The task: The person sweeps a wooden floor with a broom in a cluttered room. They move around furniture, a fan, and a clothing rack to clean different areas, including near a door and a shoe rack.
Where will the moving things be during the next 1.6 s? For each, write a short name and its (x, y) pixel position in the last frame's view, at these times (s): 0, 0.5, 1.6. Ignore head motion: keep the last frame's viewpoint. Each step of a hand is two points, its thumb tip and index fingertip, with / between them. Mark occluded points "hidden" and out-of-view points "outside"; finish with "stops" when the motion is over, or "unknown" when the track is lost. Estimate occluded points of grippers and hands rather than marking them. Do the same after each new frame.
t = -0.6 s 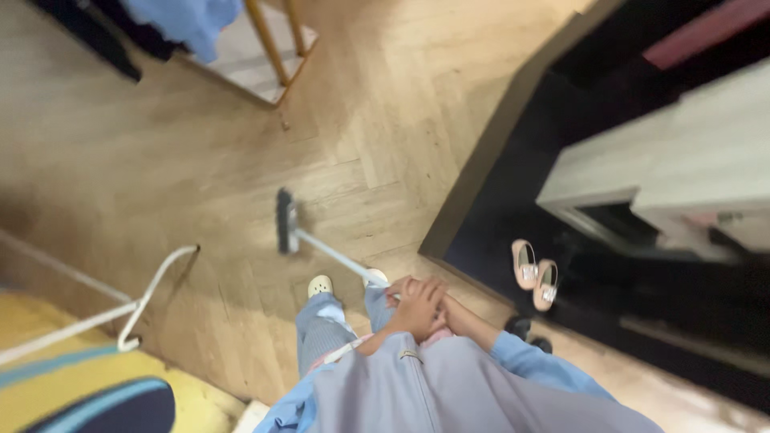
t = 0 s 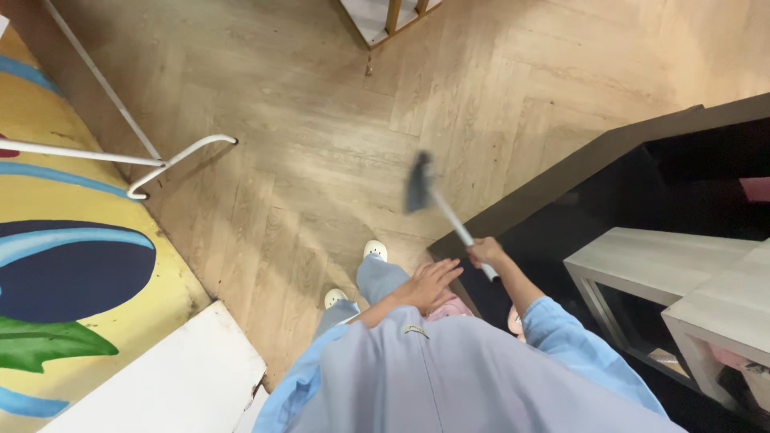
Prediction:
broom with white handle and dark bristles: (443, 207) (386, 207) (185, 224)
left hand: (454, 298)/(458, 269) (429, 293)/(433, 264) (277, 245)/(267, 222)
right hand: (459, 247)/(461, 251) (434, 254)/(430, 253) (225, 225)/(228, 232)

